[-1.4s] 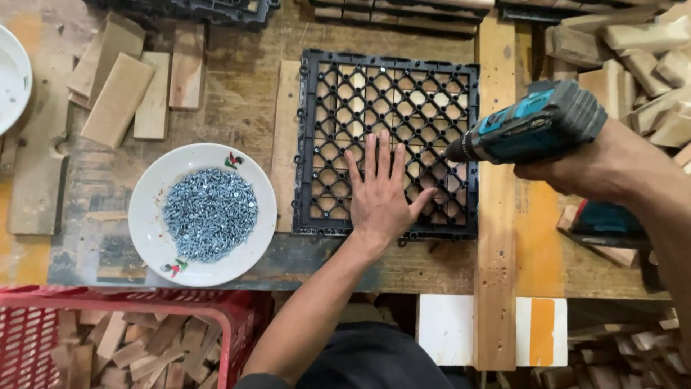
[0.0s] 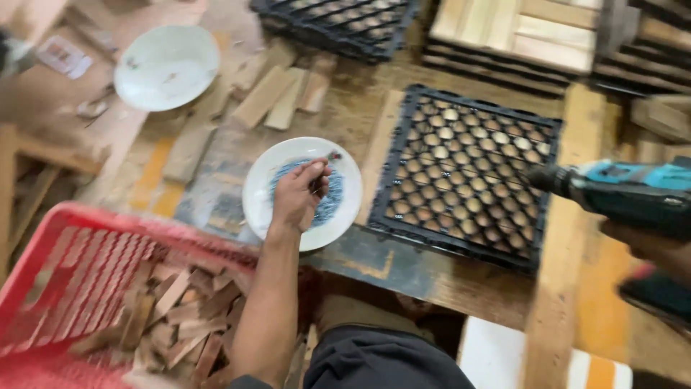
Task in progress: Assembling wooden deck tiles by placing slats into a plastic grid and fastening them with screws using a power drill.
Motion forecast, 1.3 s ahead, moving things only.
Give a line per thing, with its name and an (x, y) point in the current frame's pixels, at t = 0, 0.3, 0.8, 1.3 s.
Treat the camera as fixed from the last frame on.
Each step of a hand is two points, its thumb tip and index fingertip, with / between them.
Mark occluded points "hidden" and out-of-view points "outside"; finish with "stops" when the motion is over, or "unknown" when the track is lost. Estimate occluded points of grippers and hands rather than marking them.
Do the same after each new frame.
teal and black cordless drill: (637, 197) (647, 247) (615, 273) (607, 279)
small handful of screws: (320, 179) (444, 189) (478, 205) (476, 208)
left hand: (323, 166)/(327, 162) (448, 177)/(454, 175) (492, 181)/(494, 190) (493, 187)/(494, 195)
right hand: (605, 228)/(626, 229) (589, 258)/(619, 233) (572, 280)/(589, 260) (574, 298)/(595, 253)

